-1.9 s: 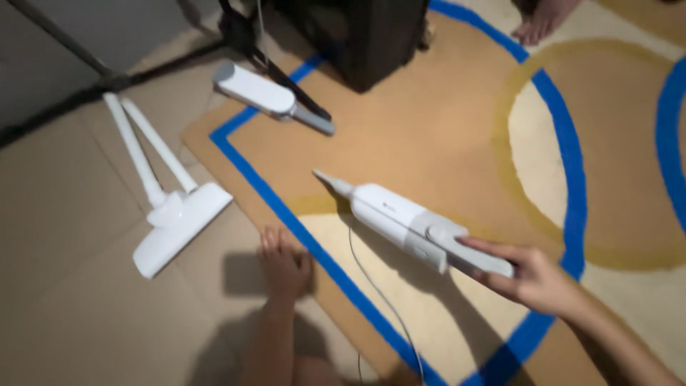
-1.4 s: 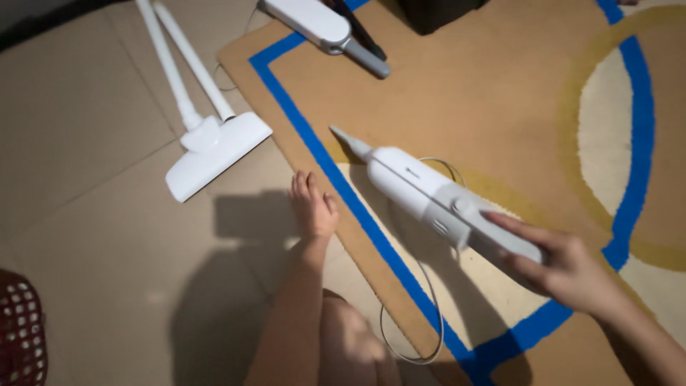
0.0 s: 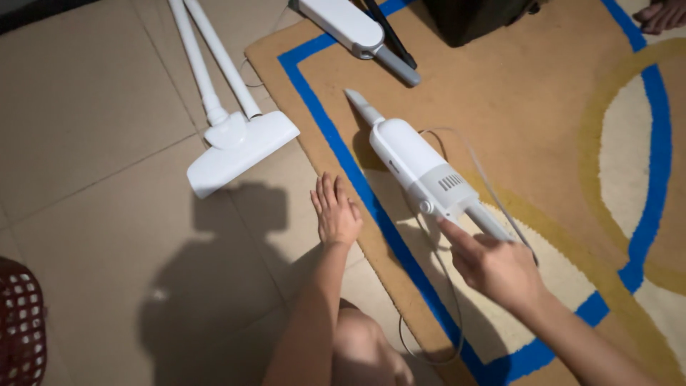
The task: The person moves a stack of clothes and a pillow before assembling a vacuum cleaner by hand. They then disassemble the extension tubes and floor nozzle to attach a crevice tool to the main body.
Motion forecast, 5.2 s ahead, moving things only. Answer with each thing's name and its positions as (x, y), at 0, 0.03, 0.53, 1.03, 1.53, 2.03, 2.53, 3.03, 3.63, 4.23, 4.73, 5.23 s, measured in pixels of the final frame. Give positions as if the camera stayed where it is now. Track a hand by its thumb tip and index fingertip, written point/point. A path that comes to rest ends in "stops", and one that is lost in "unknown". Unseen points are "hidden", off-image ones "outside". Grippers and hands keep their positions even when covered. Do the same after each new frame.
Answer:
white corded handheld vacuum with crevice tool: (422, 172) (422, 171) (406, 139) (409, 127) (432, 153) (416, 198) (349, 114) (377, 139) (396, 135) (334, 65) (341, 64) (356, 74)
left hand: (352, 202)/(338, 177) (353, 202)/(338, 177) (352, 200)/(339, 173) (360, 200)/(347, 172) (358, 194)/(346, 169) (344, 206)/(315, 175) (337, 192)/(307, 159) (336, 189)/(310, 155) (341, 162)/(318, 128) (338, 168)/(314, 134) stops
right hand: (461, 256)/(445, 224) (462, 254)/(446, 221) (437, 223)/(425, 188) (440, 206)/(425, 170) (470, 229)/(456, 189) (468, 256)/(449, 217) (382, 147)/(377, 118) (419, 181)/(409, 146) (446, 186)/(440, 155) (356, 115)/(343, 78) (350, 125)/(341, 99) (388, 138)/(367, 101)

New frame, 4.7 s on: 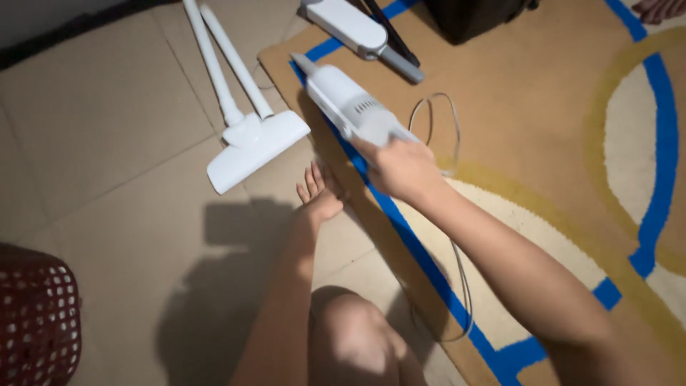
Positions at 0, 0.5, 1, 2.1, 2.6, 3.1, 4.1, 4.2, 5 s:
white corded handheld vacuum with crevice tool: (352, 107) (368, 115) (436, 172) (402, 150) (404, 142) (407, 165) (332, 128) (321, 122) (320, 126)
left hand: (349, 197)/(324, 167) (352, 198)/(326, 170) (348, 190)/(320, 163) (337, 195)/(304, 170) (337, 197)/(304, 172) (338, 194)/(306, 169) (327, 189)/(302, 163) (327, 189)/(303, 162) (314, 187)/(287, 159)
right hand: (366, 166)/(354, 141) (405, 176)/(380, 141) (500, 250)/(477, 213) (453, 219)/(428, 195) (470, 201)/(434, 183) (476, 229)/(441, 206) (386, 189)/(354, 167) (379, 178)/(349, 156) (374, 186)/(343, 160)

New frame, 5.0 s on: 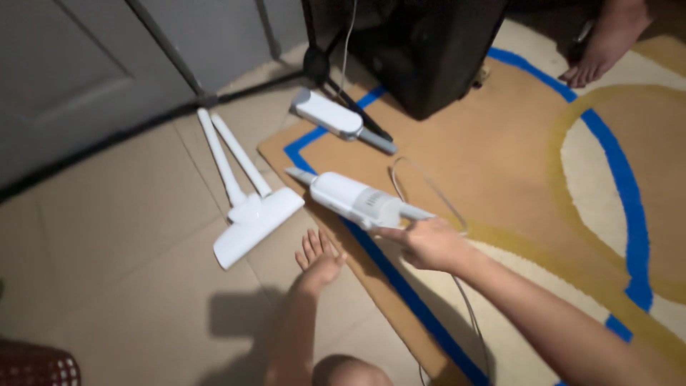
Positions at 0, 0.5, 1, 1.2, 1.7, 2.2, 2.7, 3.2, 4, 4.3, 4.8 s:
white corded handheld vacuum with crevice tool: (356, 200) (370, 224) (413, 256) (405, 250) (419, 183) (422, 154) (397, 137) (384, 155) (364, 188) (363, 213) (370, 223)
left hand: (346, 252)/(319, 228) (336, 237)/(318, 221) (395, 245)/(384, 232) (381, 246)/(375, 237) (357, 241)/(352, 236) (392, 282)/(360, 247) (401, 272)/(374, 232) (407, 267)/(376, 238) (342, 205)/(331, 196) (345, 212)/(332, 203) (348, 232)/(345, 219)
right hand: (409, 250)/(378, 228) (408, 270)/(391, 237) (468, 289)/(459, 257) (460, 284)/(451, 254) (471, 193)/(452, 171) (491, 175)/(468, 154) (437, 160)/(426, 143) (421, 176)/(410, 157) (393, 216)/(383, 192) (406, 248)/(394, 219) (408, 268)/(401, 235)

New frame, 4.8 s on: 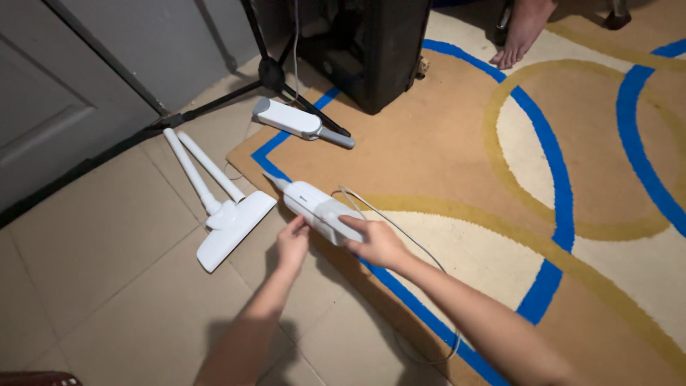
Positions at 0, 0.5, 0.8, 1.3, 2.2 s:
white corded handheld vacuum with crevice tool: (318, 211) (364, 201) (377, 184) (413, 180) (415, 177)
left hand: (305, 225)/(302, 214) (346, 219)/(337, 199) (365, 195)/(353, 178) (409, 213)/(390, 184) (407, 212)/(393, 184)
right hand: (349, 244)/(341, 216) (404, 238)/(395, 210) (413, 223)/(407, 196) (448, 226)/(439, 194) (437, 220)/(420, 200)

